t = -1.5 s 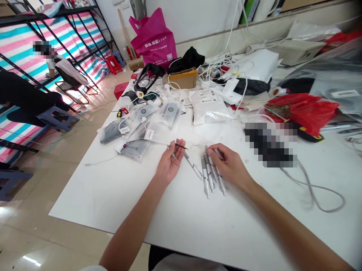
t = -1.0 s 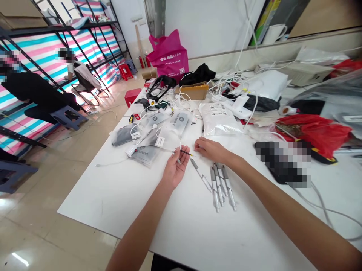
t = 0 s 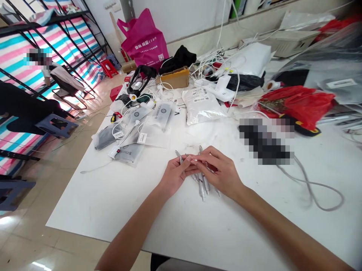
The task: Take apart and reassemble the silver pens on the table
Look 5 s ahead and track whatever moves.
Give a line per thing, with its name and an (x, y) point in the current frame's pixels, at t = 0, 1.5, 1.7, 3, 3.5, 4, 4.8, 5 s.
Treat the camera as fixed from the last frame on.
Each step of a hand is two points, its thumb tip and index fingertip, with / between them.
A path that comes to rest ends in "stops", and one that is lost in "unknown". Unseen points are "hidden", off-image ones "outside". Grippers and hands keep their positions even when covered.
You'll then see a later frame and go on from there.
black ink refill with yellow end: hidden (191, 156) (190, 157) (191, 159) (192, 159) (184, 153) (179, 151) (179, 151)
grey pen grip section: (179, 156) (177, 159) (177, 159) (177, 158) (178, 158) (172, 160) (168, 158) (168, 159)
white pen barrel: hidden hidden hidden (201, 174) (201, 173) (220, 158) (201, 174) (203, 164)
small white pen plunger: (193, 159) (188, 166) (190, 165) (190, 168) (190, 169) hidden hidden hidden
left hand: (192, 157)/(196, 161) (184, 152)/(191, 150) (183, 153)/(191, 150) (186, 155)/(193, 152) (188, 155)/(194, 152) (175, 149)/(179, 148) (171, 147)/(175, 145) (171, 147)/(175, 145)
right hand: (198, 161)/(191, 159) (190, 166)/(187, 168) (191, 166)/(188, 168) (190, 166)/(187, 170) (190, 167)/(184, 168) (208, 149)/(205, 155) (195, 178)/(202, 180) (193, 167)/(202, 172)

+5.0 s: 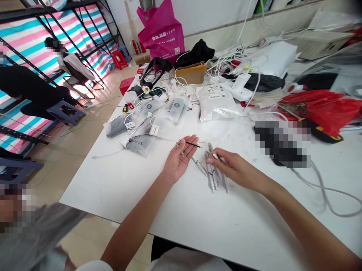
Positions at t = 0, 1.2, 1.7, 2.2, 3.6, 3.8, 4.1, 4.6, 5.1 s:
black ink refill with yellow end: (192, 145) (190, 144) (191, 144) (192, 145) (195, 147) (196, 147) stops
white pen barrel: (218, 158) (226, 169) (230, 167) (243, 164) hidden hidden hidden hidden hidden
left hand: (185, 140)/(189, 138) (184, 140)/(188, 138) (184, 141)/(188, 138) (186, 142)/(189, 138) (188, 144)/(191, 138) (189, 144)/(192, 139) (191, 146)/(196, 143) stops
right hand: (208, 160)/(215, 166) (222, 140)/(210, 147) (224, 139)/(223, 148) (241, 136)/(235, 137) (192, 162)/(183, 156) (194, 162)/(183, 160) (199, 163)/(184, 156) (199, 165)/(183, 157) (197, 166)/(184, 161)

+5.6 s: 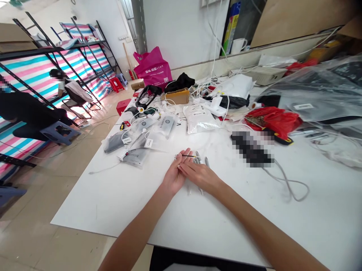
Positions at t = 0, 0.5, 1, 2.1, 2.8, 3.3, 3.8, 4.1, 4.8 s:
black ink refill with yellow end: (188, 156) (176, 150) (179, 151) (182, 153) (199, 162) stops
grey pen grip section: (176, 159) (170, 160) (174, 161) (175, 161) (184, 162) stops
left hand: (182, 154)/(184, 152) (170, 151)/(171, 147) (173, 151)/(174, 148) (176, 152)/(178, 150) (191, 157)/(197, 157) stops
right hand: (184, 170)/(178, 168) (182, 218)/(190, 204) (183, 216)/(194, 216) (202, 155)/(206, 166) (194, 173)/(192, 173) (195, 173)/(192, 171) (198, 170)/(192, 168) stops

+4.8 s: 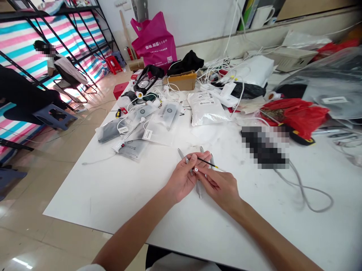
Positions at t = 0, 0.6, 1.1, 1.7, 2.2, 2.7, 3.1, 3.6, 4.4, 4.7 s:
black ink refill with yellow end: (205, 162) (200, 159) (197, 164) (201, 171) (199, 167) (193, 161) (196, 164) (199, 167) (195, 169) (195, 170)
grey pen grip section: (188, 163) (183, 160) (182, 157) (187, 162) (183, 158) (179, 157) (181, 156) (183, 158) (186, 163) (187, 164)
white pen barrel: hidden hidden (218, 188) (221, 185) (218, 181) (215, 176) (219, 179) (222, 180) hidden hidden
small white pen plunger: (196, 169) (200, 168) (205, 160) (205, 159) (200, 158) (189, 149) (197, 154) (199, 158) (201, 166) (200, 161)
left hand: (196, 154)/(203, 155) (192, 152)/(198, 152) (193, 153)/(197, 154) (202, 159)/(205, 159) (195, 154)/(198, 157) (188, 151)/(191, 152) (191, 153)/(195, 153) (194, 155)/(198, 156) (201, 161)/(203, 164) (201, 163)/(202, 160)
right hand: (203, 171)/(195, 169) (201, 171)/(199, 169) (208, 158)/(208, 163) (204, 161)/(204, 165) (202, 164)/(202, 165) (215, 163)/(209, 154) (208, 158)/(204, 154) (214, 155)/(207, 154) (201, 166)/(200, 167) (200, 166)/(197, 168)

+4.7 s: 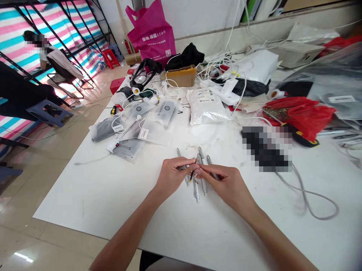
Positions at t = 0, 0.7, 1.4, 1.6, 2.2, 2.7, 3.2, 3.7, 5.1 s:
small white pen plunger: (197, 164) (199, 162) (207, 159) (205, 162) (204, 166) (215, 157) (206, 163) (195, 158) (201, 163)
left hand: (199, 166)/(200, 163) (200, 164)/(199, 160) (199, 164)/(201, 163) (200, 167)/(205, 163) (199, 165)/(202, 163) (193, 159)/(197, 158) (201, 166)/(209, 165) (195, 159)/(199, 162) (200, 163)/(202, 163)
right hand: (198, 170)/(195, 171) (203, 169)/(194, 173) (207, 162)/(203, 166) (204, 166)/(197, 165) (204, 170)/(196, 164) (213, 161)/(208, 159) (206, 167)/(197, 162) (217, 158)/(209, 159) (206, 164)/(205, 163)

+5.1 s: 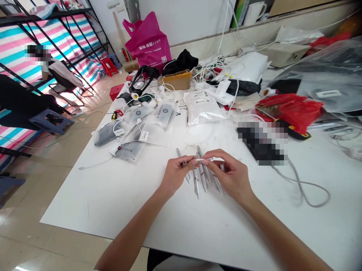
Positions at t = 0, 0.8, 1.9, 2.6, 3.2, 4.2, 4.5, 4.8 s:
black ink refill with yellow end: hidden (182, 160) (177, 151) (176, 151) (185, 154) (186, 160) (192, 159) (195, 158)
grey pen grip section: (184, 163) (176, 156) (167, 153) (166, 153) (171, 154) (173, 154) (176, 156) (179, 158)
white pen barrel: hidden (225, 186) (207, 171) (201, 170) hidden (207, 171) (212, 164) (219, 185)
small white pen plunger: (200, 160) (186, 149) hidden hidden hidden hidden hidden hidden
left hand: (199, 159)/(201, 160) (182, 148)/(187, 147) (172, 145)/(174, 144) (173, 145)/(175, 145) (178, 146)/(186, 140) (180, 145)/(191, 149) (190, 153)/(197, 158) (193, 157)/(200, 158)
right hand: (205, 160)/(204, 159) (207, 154)/(207, 157) (197, 164)/(194, 164) (193, 168)/(190, 169) (195, 165)/(194, 175) (196, 165)/(193, 171) (201, 161)/(203, 165) (207, 155)/(207, 166)

